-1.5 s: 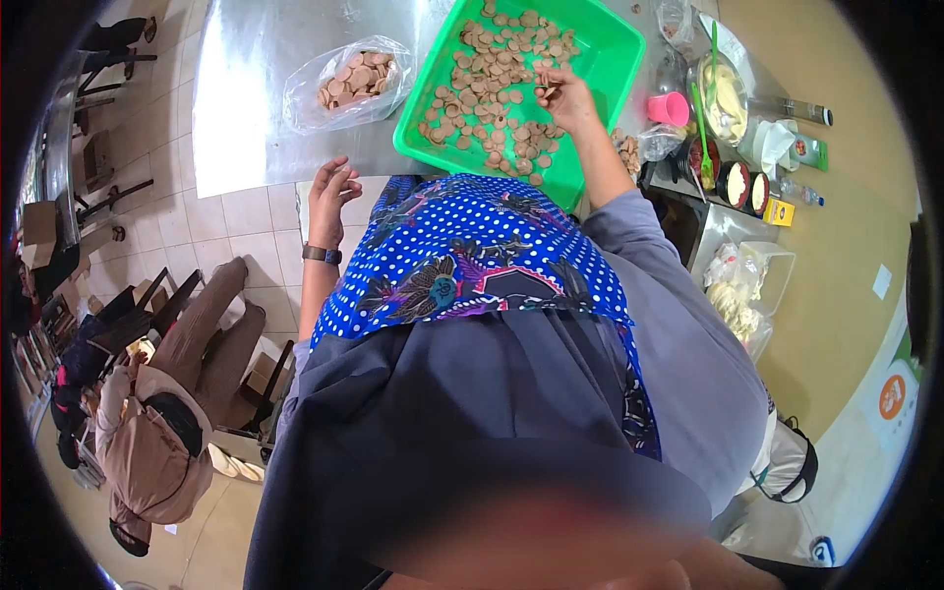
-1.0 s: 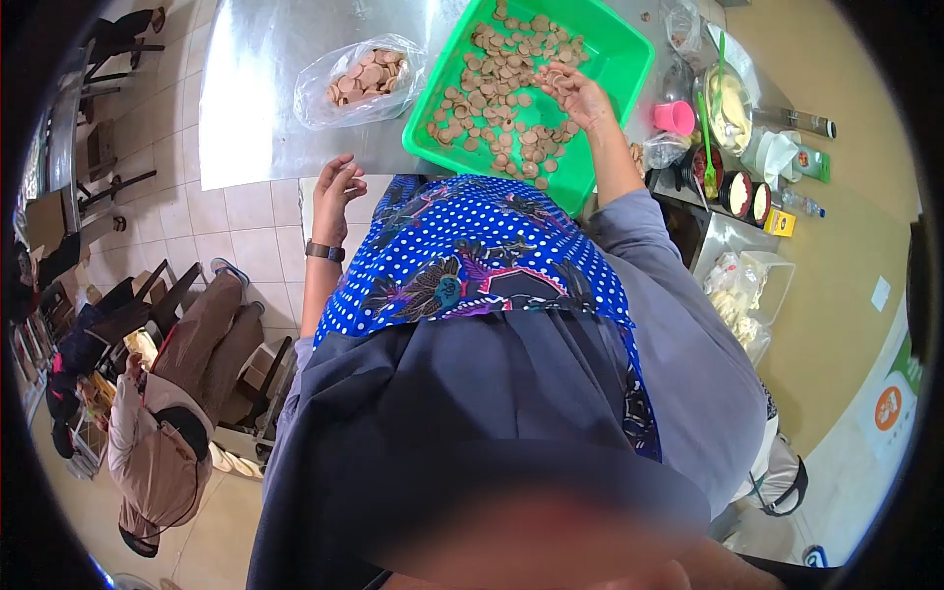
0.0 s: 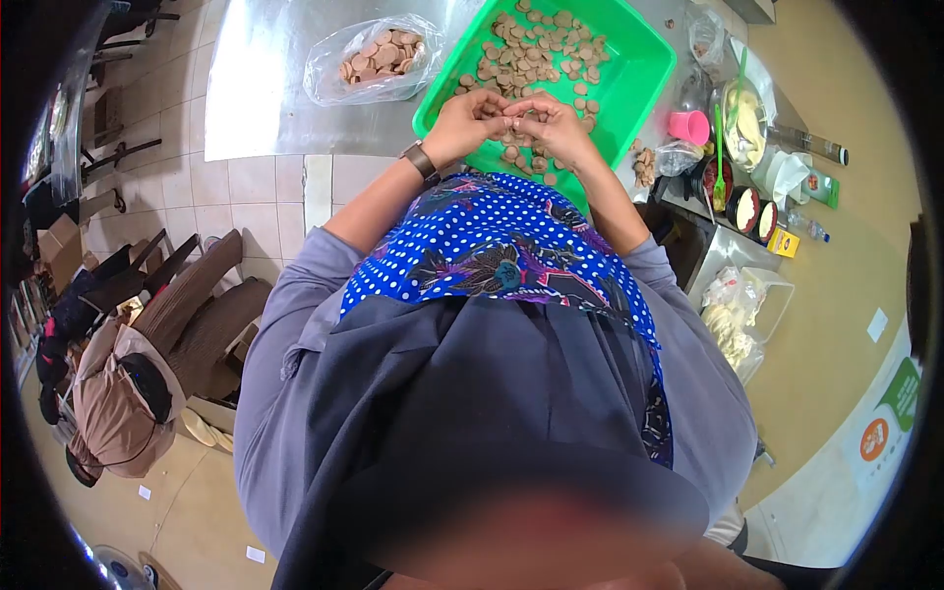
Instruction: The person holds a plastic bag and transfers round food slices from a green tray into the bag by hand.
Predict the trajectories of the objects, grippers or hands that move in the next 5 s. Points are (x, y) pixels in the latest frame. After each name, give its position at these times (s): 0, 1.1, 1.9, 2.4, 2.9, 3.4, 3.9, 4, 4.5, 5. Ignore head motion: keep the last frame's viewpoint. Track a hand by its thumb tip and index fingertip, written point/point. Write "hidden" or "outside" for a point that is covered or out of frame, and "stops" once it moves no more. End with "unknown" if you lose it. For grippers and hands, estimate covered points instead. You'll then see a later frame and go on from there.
handful of round brown slices: (501, 115) (459, 114) (469, 118) (483, 122) (487, 124) (490, 127) (489, 129) (487, 128) (496, 126) (496, 130)
left hand: (510, 121)/(508, 108) (455, 91)/(477, 93) (470, 96)/(486, 99) (484, 98)/(498, 100) (491, 99)/(505, 105) (489, 99)/(510, 108) (494, 103)/(508, 110) (492, 103)/(506, 110) (505, 101)/(520, 103) (504, 107)/(509, 116)
right hand: (513, 121)/(509, 113) (513, 100)/(513, 93) (515, 99)/(517, 89) (558, 99)/(561, 95) (585, 55)/(597, 62) (535, 103)/(531, 96) (589, 56)/(598, 59) (581, 53)/(592, 54) (559, 99)/(563, 93) (569, 47)/(569, 44)

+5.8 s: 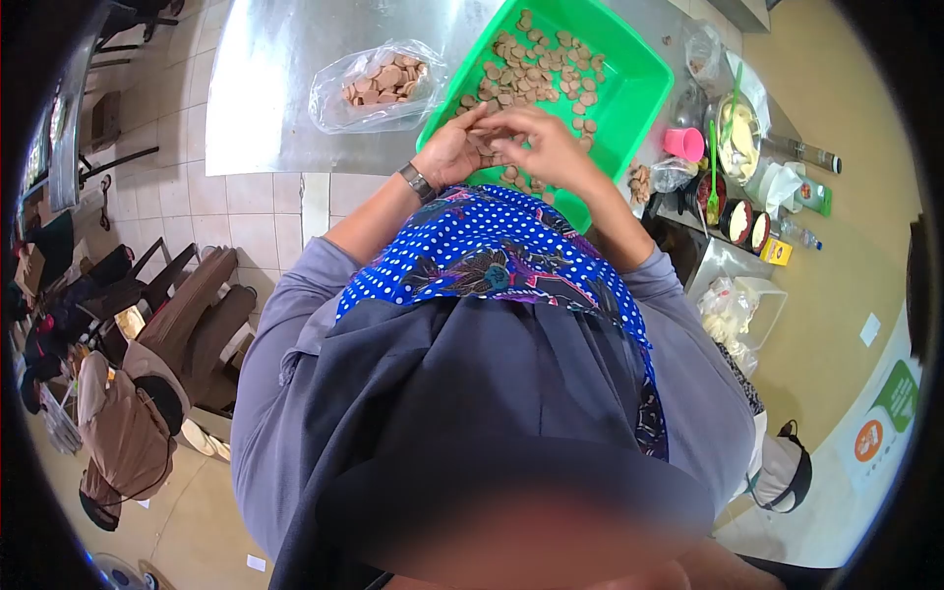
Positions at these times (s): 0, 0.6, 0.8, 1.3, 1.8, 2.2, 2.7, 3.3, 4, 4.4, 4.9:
handful of round brown slices: (481, 143) (473, 146) (470, 144) (478, 140) (468, 148) (469, 145) (473, 142) (447, 150) (432, 159) (438, 159) (463, 163)
left hand: (484, 107)/(510, 116) (475, 117)/(489, 130) (470, 115)/(487, 128) (481, 112)/(502, 120) (477, 116)/(487, 132) (475, 117)/(499, 122) (475, 113)/(498, 119) (453, 121)/(467, 135) (435, 128)/(449, 141) (439, 130)/(457, 140) (465, 134)/(488, 148)
right hand: (501, 137)/(492, 123) (568, 43)/(568, 32) (574, 40)/(574, 37) (536, 107)/(529, 90) (534, 74)/(541, 67) (531, 81)/(540, 74) (505, 137)/(504, 127) (542, 85)/(535, 71) (518, 81)/(515, 77) (475, 99)/(487, 94) (501, 149)/(488, 141)

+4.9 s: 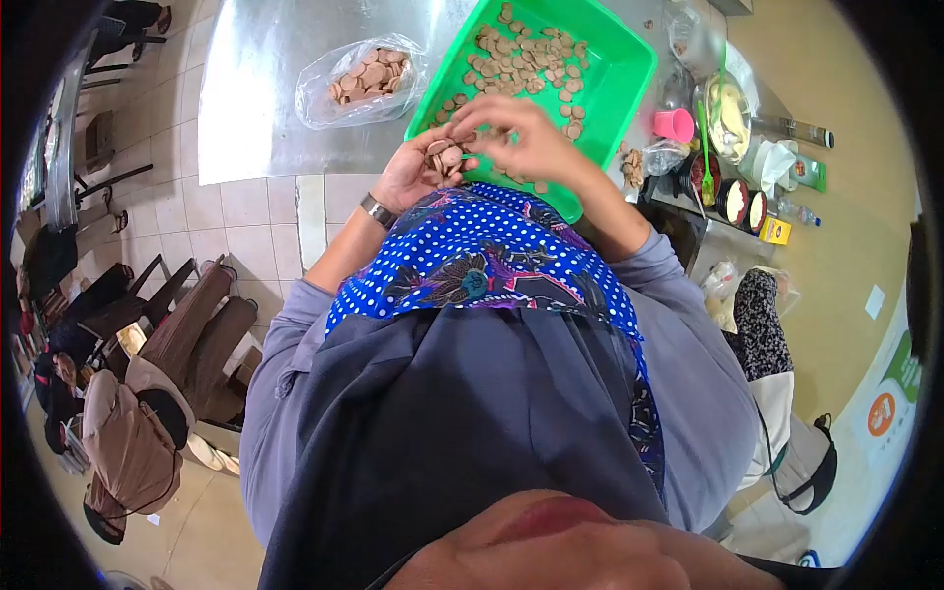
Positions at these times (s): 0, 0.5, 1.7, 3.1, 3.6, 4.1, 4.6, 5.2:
right hand: (481, 138)/(467, 131) (559, 107)/(565, 95) (543, 101)/(541, 95) (502, 73)/(500, 66) (504, 74)/(503, 65) (484, 68)/(483, 45) (478, 141)/(455, 122) (571, 65)/(577, 65)

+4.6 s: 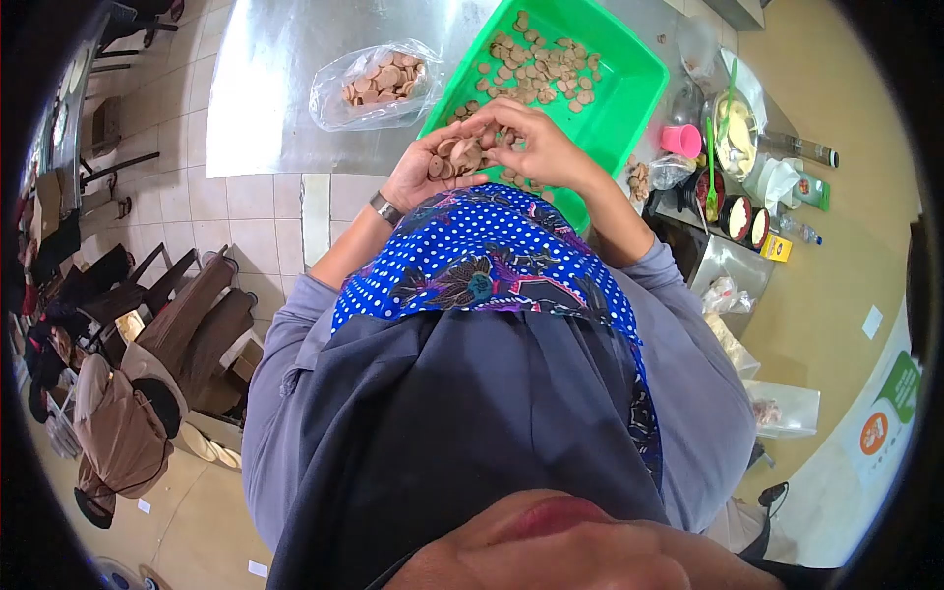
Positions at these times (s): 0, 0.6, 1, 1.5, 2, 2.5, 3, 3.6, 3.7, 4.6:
handful of round brown slices: (456, 156) (455, 168) (455, 164) (456, 166) (453, 177) (443, 183) (407, 170) (379, 141) (339, 115) hidden
left hand: (455, 124)/(486, 135) (456, 134)/(482, 145) (454, 134)/(478, 144) (457, 130)/(492, 139) (459, 145)/(480, 155) (446, 151)/(471, 161) (398, 136)/(427, 140) (368, 102)/(401, 108) (317, 80)/(347, 72) (398, 37)/(419, 44)
right hand: (491, 150)/(471, 130) (584, 76)/(589, 76) (575, 98)/(586, 90) (517, 139)/(522, 120) (567, 91)/(568, 81) (545, 76)/(543, 67) (539, 76)/(539, 63) (477, 67)/(477, 58) (422, 80)/(413, 67) (443, 114)/(432, 108)

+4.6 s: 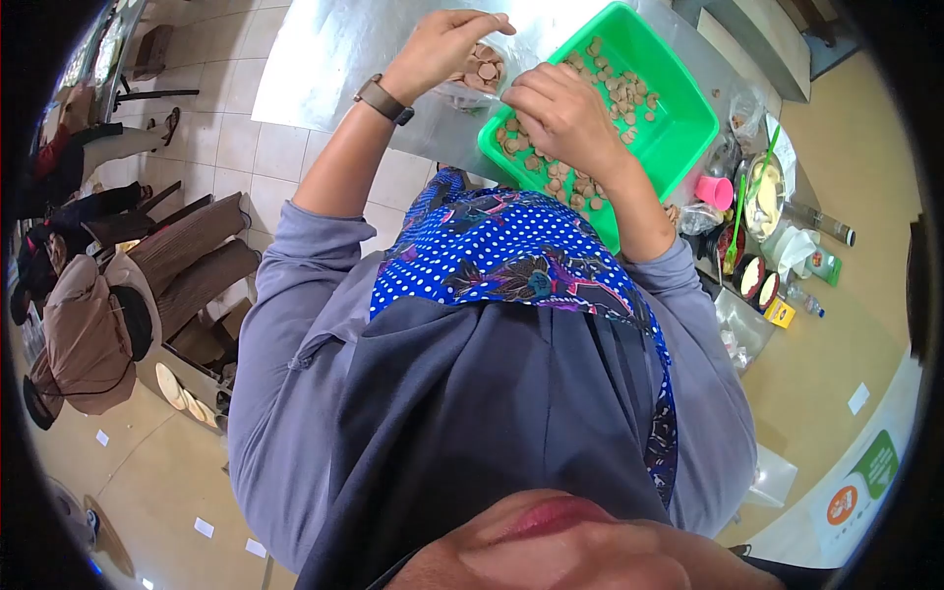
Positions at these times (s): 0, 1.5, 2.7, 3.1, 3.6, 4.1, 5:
few round brown slices: hidden hidden hidden (586, 128) (608, 116) (620, 122) (623, 127)
left hand: (503, 22)/(516, 36) (440, 159)/(442, 162) (398, 205)/(397, 206) stops
right hand: (524, 109)/(518, 100) (597, 116)/(598, 107) (575, 123)/(578, 114) (574, 129)/(577, 127) (607, 117)/(612, 115) (618, 118)/(619, 114) (625, 119)/(625, 112)

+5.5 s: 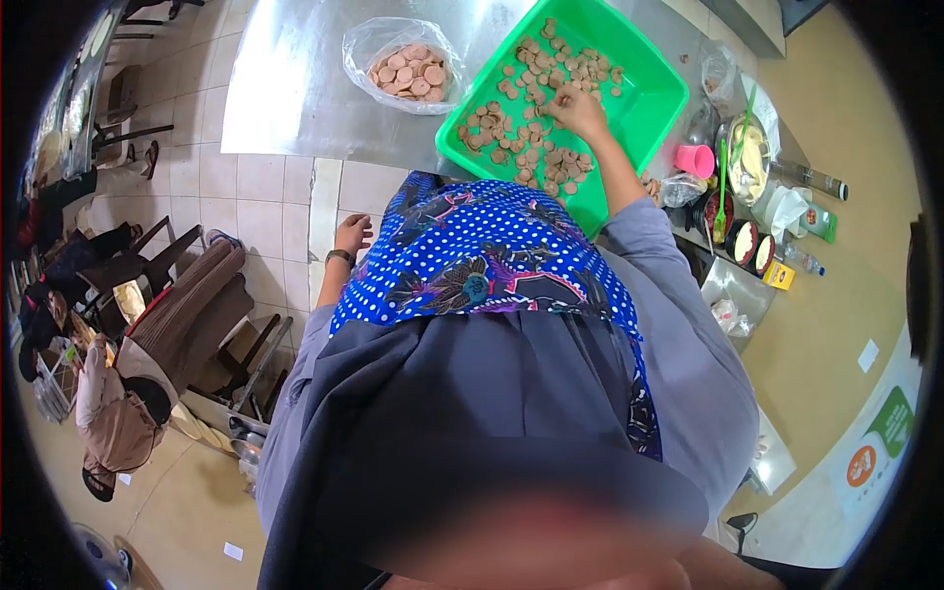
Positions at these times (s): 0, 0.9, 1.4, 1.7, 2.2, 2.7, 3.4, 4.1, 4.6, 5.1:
few round brown slices: (559, 103) (537, 131) (511, 132) (497, 132) (581, 76) (592, 71) (575, 75) (395, 58) hidden hidden
right hand: (556, 113)/(560, 107) (530, 118)/(524, 114) (502, 136)/(494, 124) (500, 136)/(498, 130) (578, 68)/(578, 61) (584, 60)/(589, 61) (567, 77)/(571, 69) (402, 64)/(400, 49) (556, 113)/(555, 103) (568, 167)/(562, 162)

